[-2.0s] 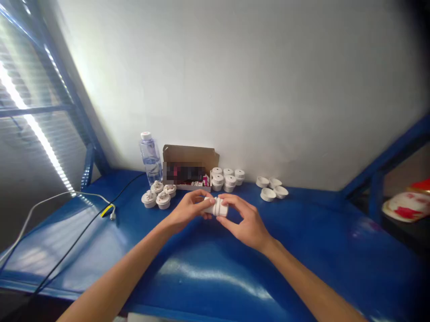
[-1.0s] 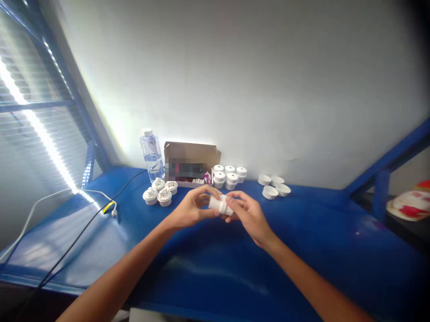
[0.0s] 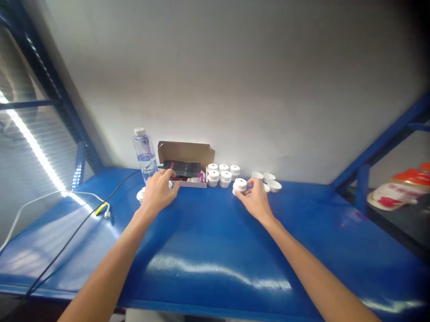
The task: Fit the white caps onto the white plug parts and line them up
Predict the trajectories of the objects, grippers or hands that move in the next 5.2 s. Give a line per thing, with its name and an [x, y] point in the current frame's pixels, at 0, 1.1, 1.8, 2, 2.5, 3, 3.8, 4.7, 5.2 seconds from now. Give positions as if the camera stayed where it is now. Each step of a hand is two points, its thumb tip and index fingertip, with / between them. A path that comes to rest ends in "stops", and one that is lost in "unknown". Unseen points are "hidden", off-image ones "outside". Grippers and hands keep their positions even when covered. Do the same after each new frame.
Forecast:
white plug part: hidden [199, 210] [204, 202] [209, 204] [208, 203] [207, 204] [207, 203] [214, 206] [215, 205]
white round cap: [266, 188] [234, 201] [235, 204] [224, 200] [221, 203] [220, 206] [217, 206] [226, 207] [226, 205]
left hand: [178, 182]/[176, 179] [201, 216]/[210, 203] [205, 214]/[203, 198] [212, 208]/[212, 203] [211, 199]/[209, 201] [213, 201]/[209, 200] [212, 195]/[211, 199] [223, 218]/[217, 205] [221, 217]/[220, 202]
right hand: [238, 192]/[245, 185] [233, 192]/[232, 193] [229, 205]/[229, 197] [223, 207]/[221, 193] [217, 212]/[215, 197] [215, 215]/[216, 202] [215, 215]/[215, 199] [221, 195]/[217, 208] [225, 193]/[222, 203]

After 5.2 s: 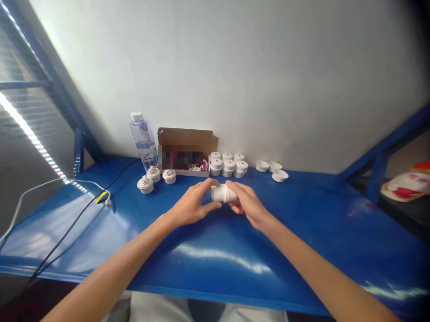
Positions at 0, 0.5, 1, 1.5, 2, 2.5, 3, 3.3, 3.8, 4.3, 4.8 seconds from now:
white plug part: [218, 193] [254, 173] [253, 166] stops
white round cap: [230, 193] [255, 165] [252, 159] stops
white plug part: [169, 176] [169, 176] [173, 174] [190, 183] [209, 199] [210, 189] [211, 191] [212, 188] [210, 189] [216, 194] [216, 195]
white round cap: [262, 165] [262, 165] [263, 165] [247, 177] [222, 195] [225, 190] [224, 192] [227, 187] [224, 190] [228, 196] [229, 195]
left hand: [223, 206]/[222, 190] [200, 181]/[200, 179] [177, 171]/[175, 166] [195, 189]/[195, 178] [215, 211]/[209, 189] [216, 196]/[212, 187] [215, 186]/[211, 190] [219, 192]/[213, 186] [219, 190]/[213, 187] [226, 207]/[224, 199] [223, 204]/[224, 182]
right hand: [228, 181]/[224, 192] [252, 177]/[261, 174] [253, 178]/[257, 163] [238, 180]/[241, 172] [220, 204]/[217, 190] [218, 201]/[217, 188] [218, 204]/[219, 191] [224, 191]/[221, 186] [221, 198]/[220, 188] [229, 181]/[222, 197] [228, 183]/[224, 196]

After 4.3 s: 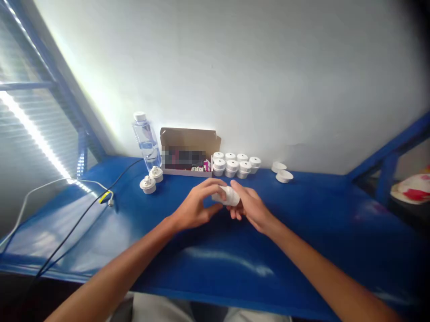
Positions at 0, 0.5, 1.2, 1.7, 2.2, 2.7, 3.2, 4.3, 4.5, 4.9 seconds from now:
white plug part: [220, 195] [220, 195] [257, 175] stops
white round cap: [232, 197] [233, 196] [259, 168] stops
white plug part: [148, 184] [148, 184] [148, 184] [170, 186] [192, 187] [218, 200] [216, 191] [216, 191] [217, 194] [276, 177]
white round cap: [284, 176] [284, 176] [284, 176] [281, 174] [255, 188] [225, 194] [229, 192] [229, 194] [229, 194] [285, 170]
left hand: [229, 208]/[227, 199] [226, 205]/[227, 182] [201, 183]/[202, 178] [164, 168]/[157, 165] [195, 193]/[190, 182] [223, 208]/[218, 191] [219, 195]/[211, 187] [219, 194]/[215, 175] [214, 185]/[213, 194] [177, 166]/[175, 164]
right hand: [232, 181]/[225, 197] [231, 183]/[227, 196] [257, 176]/[263, 167] [272, 178]/[273, 176] [250, 179]/[251, 183] [222, 202]/[218, 188] [224, 191]/[220, 187] [227, 186]/[221, 190] [225, 188]/[222, 188] [277, 169]/[281, 165]

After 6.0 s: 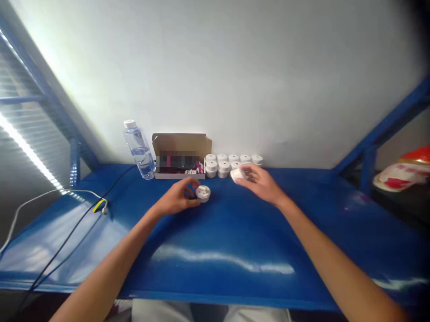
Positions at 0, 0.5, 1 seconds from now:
white round cap: [237, 175] [209, 194] [215, 197]
left hand: [202, 204]/[200, 188] [203, 208]/[203, 191] [208, 193]/[204, 198]
right hand: [238, 181]/[238, 171] [214, 203]/[208, 185] [214, 205]/[212, 191]

